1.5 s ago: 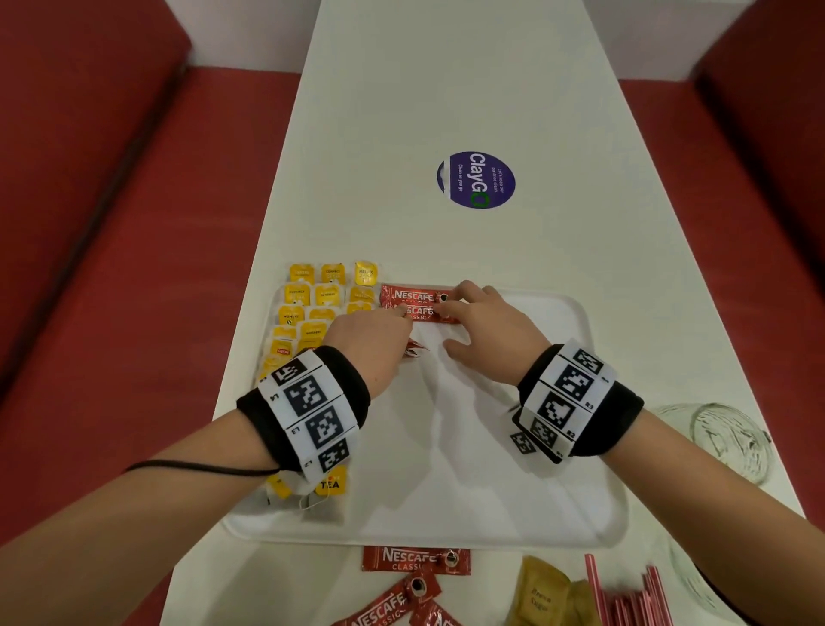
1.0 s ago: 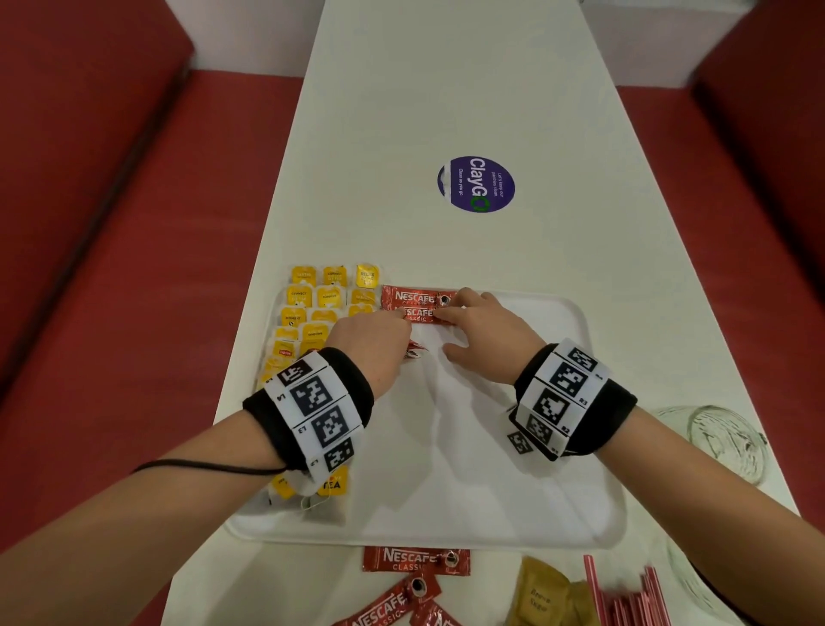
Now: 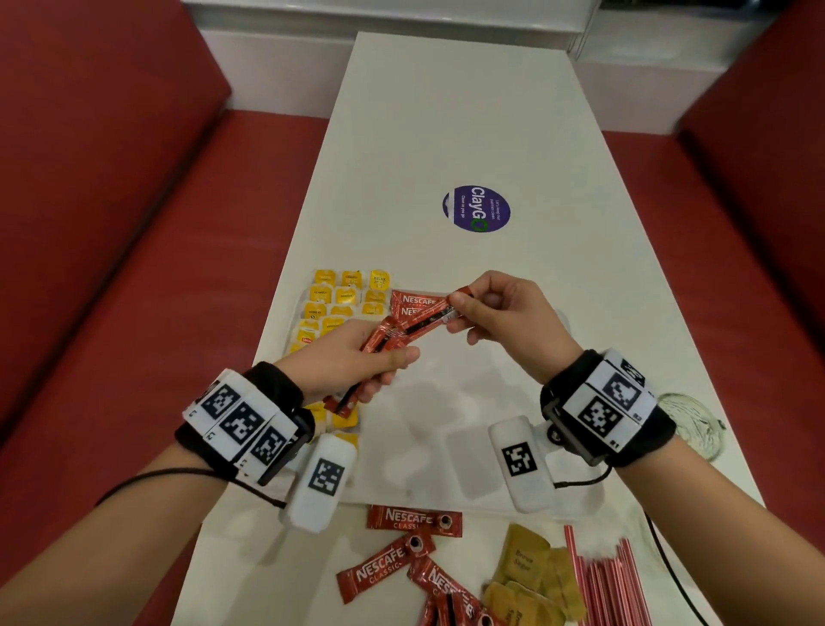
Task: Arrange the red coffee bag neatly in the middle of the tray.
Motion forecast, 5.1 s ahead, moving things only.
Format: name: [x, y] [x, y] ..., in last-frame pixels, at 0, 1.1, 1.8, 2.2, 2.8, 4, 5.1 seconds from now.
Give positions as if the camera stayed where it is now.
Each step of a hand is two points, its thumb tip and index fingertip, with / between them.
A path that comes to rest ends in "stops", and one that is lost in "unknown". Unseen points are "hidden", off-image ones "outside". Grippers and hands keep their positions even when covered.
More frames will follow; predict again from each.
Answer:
red Nescafe sachet: [432, 314] [434, 316] [425, 334] [424, 333] [424, 327] [423, 325] hidden
red Nescafe sachet: [367, 355] [382, 309] [375, 304] [374, 306] [395, 298] [402, 299] [379, 282]
left hand: [420, 351]/[402, 363] [418, 330]/[412, 328] [414, 323]/[405, 321] [398, 323]/[395, 325] [400, 310]/[396, 313] [405, 319]/[398, 312] [397, 244]/[404, 299]
right hand: [453, 300]/[466, 306] [443, 326]/[446, 305] [444, 336]/[440, 333] [458, 331]/[450, 324] [452, 325]/[456, 320] [447, 325]/[446, 316] [401, 339]/[412, 343]

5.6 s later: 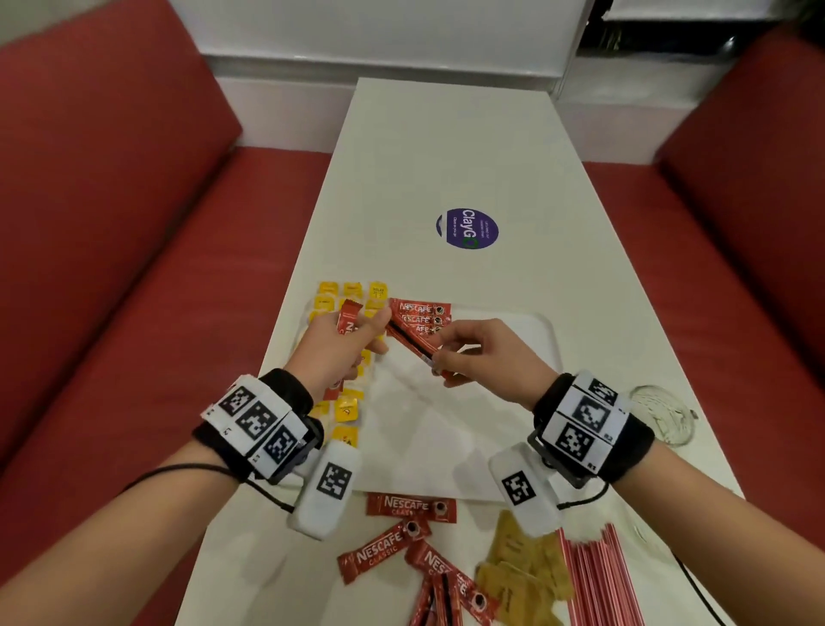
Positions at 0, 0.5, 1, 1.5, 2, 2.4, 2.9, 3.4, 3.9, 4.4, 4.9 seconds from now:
red Nescafe sachet: [411, 341] [423, 344] [424, 366] [421, 343] [419, 339] stops
red Nescafe sachet: hidden hidden hidden hidden hidden hidden hidden hidden hidden [406, 312] [408, 345]
red Nescafe sachet: [347, 323] [349, 321] [400, 307] [375, 319] [389, 310] [397, 314] [397, 318] [399, 316] [409, 293] [390, 328] [357, 328]
left hand: [388, 306]/[380, 329] [386, 333]/[388, 323] [434, 329]/[430, 320] [404, 339]/[404, 327] [397, 331]/[392, 328] [393, 323]/[387, 323] [403, 350]/[391, 327] [404, 346]/[396, 323] [433, 292]/[414, 301] [394, 278]/[409, 284] [395, 332]/[390, 330]
right hand: [433, 355]/[426, 351] [448, 354]/[445, 332] [436, 332]/[436, 306] [440, 349]/[439, 337] [444, 341]/[449, 333] [440, 341]/[443, 335] [435, 342]/[439, 336] [439, 342]/[440, 335] [425, 321]/[433, 315] [409, 338]/[417, 314] [434, 352]/[436, 346]

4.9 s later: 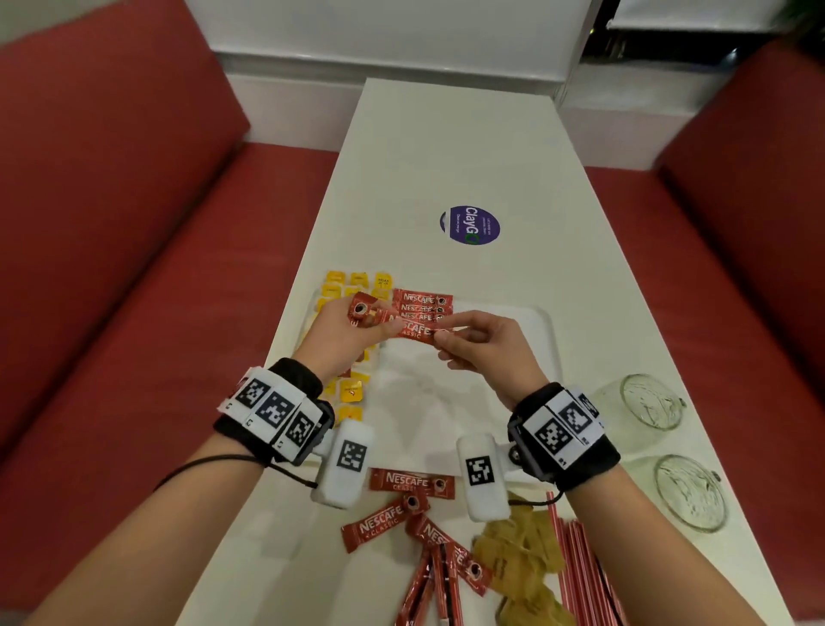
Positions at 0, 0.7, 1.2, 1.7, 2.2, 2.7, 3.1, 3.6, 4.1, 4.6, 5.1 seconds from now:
red Nescafe sachet: [365, 311] [387, 302] hidden hidden hidden hidden hidden [416, 313] [436, 319] [420, 350] [421, 348]
left hand: [401, 316]/[395, 314] [390, 330]/[389, 331] [388, 323]/[383, 325] [397, 330]/[388, 322] [402, 344]/[393, 325] [396, 337]/[392, 318] [402, 329]/[393, 317] [407, 263]/[434, 287] [427, 334]/[425, 323] [410, 349]/[411, 340] [406, 341]/[410, 334]
right hand: [437, 336]/[439, 330] [448, 334]/[451, 331] [443, 334]/[445, 330] [445, 334]/[446, 331] [439, 336]/[447, 327] [434, 336]/[443, 332] [432, 339]/[440, 331] [414, 314]/[415, 310] [439, 329]/[436, 322] [446, 347]/[445, 346] [447, 345]/[444, 345]

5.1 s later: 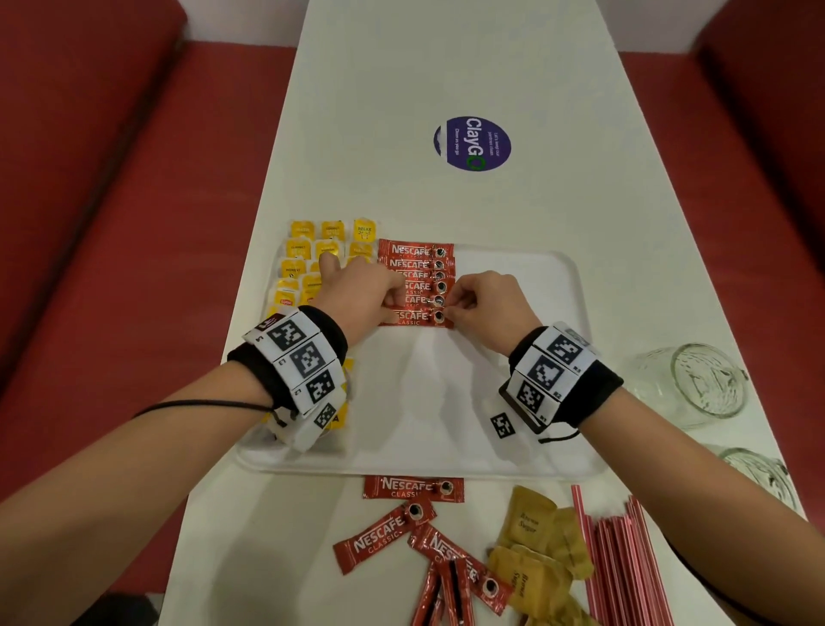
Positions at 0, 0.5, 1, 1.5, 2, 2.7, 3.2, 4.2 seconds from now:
red Nescafe sachet: [460, 565] [460, 565] [460, 565] [460, 565] [460, 565] [460, 565] [466, 578] [426, 381]
bunch of red Nescafe sachets: [410, 533] [410, 533] [410, 533] [410, 533] [410, 533] [428, 533] [444, 492] [368, 443]
left hand: [398, 308]/[402, 300] [400, 314]/[400, 301] [400, 312]/[400, 303] [411, 301]/[406, 296] [467, 538]/[418, 459] [455, 605]/[419, 483] [410, 586]/[426, 508] [400, 389]/[395, 410]
right hand: [449, 309]/[445, 310] [434, 322]/[431, 308] [435, 319]/[424, 314] [428, 316]/[425, 309] [447, 477]/[445, 454] outside/[486, 612] outside/[489, 610] [411, 411]/[417, 434]

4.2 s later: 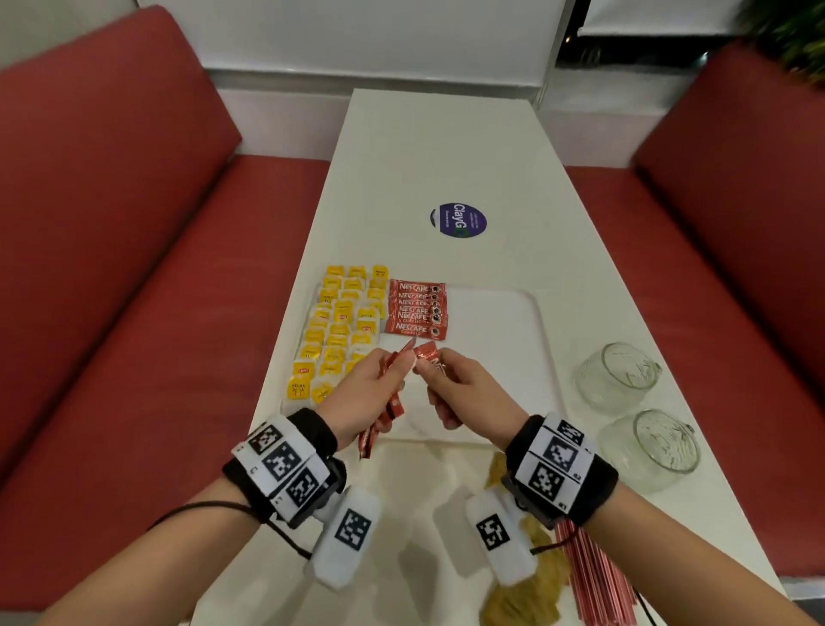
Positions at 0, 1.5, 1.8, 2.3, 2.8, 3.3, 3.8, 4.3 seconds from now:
red Nescafe sachet: [427, 352] [419, 336] [418, 338] [417, 337] [416, 333] [416, 332] [415, 324] [415, 324]
bunch of red Nescafe sachets: [384, 407] [388, 331] [401, 333] [401, 337] hidden hidden hidden [336, 353]
left hand: [410, 348]/[405, 368] [405, 332]/[403, 324] [403, 332]/[399, 314] [396, 328]/[392, 312] [403, 341]/[396, 319] [403, 337]/[396, 316] [420, 318]/[413, 313] [392, 306]/[376, 323]
right hand: [417, 361]/[421, 378] [439, 335]/[438, 330] [439, 337]/[440, 333] [438, 339]/[434, 332] [431, 343]/[437, 329] [431, 342]/[438, 328] [418, 307]/[420, 314] [441, 316]/[439, 310]

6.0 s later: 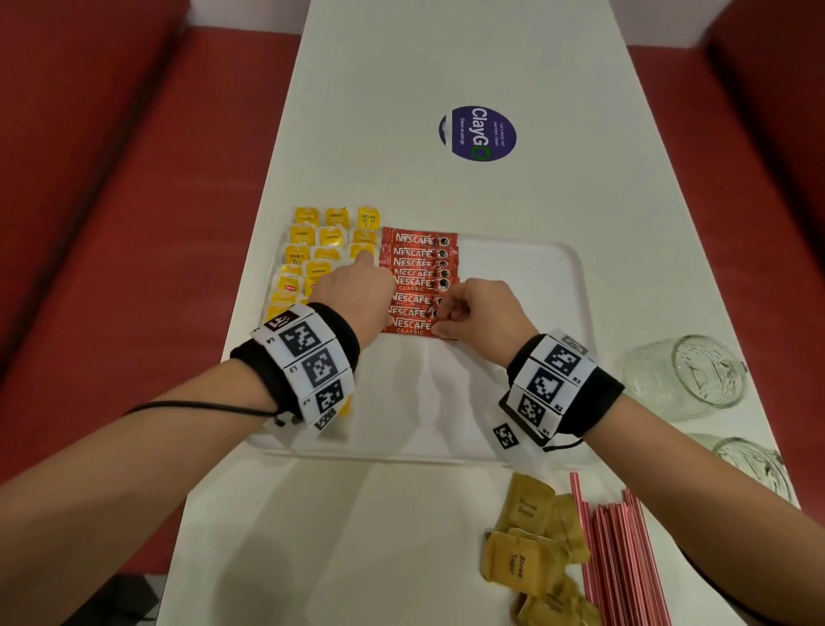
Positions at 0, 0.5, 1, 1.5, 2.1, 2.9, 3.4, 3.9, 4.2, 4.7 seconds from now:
red Nescafe sachet: hidden hidden hidden [405, 274] [391, 323] [416, 350] [435, 323] [409, 342] [411, 348] [411, 335]
bunch of red Nescafe sachets: hidden hidden hidden hidden [330, 380] [323, 383] [389, 319] [350, 313] hidden hidden
left hand: [391, 316]/[386, 292] [392, 317]/[380, 293] [393, 329]/[384, 296] [428, 270]/[402, 285] [390, 265]/[371, 308] [396, 299]/[385, 299] [427, 334]/[424, 326] [382, 329]/[377, 326] [381, 341]/[379, 336] [376, 320]/[381, 311]
right hand: [433, 328]/[438, 321] [434, 324]/[446, 312] [436, 332]/[439, 322] [418, 305]/[434, 302] [421, 341]/[421, 343] [436, 366]/[425, 328] [448, 316]/[451, 293] [437, 343]/[437, 338] [439, 347]/[442, 341] [436, 333]/[435, 325]

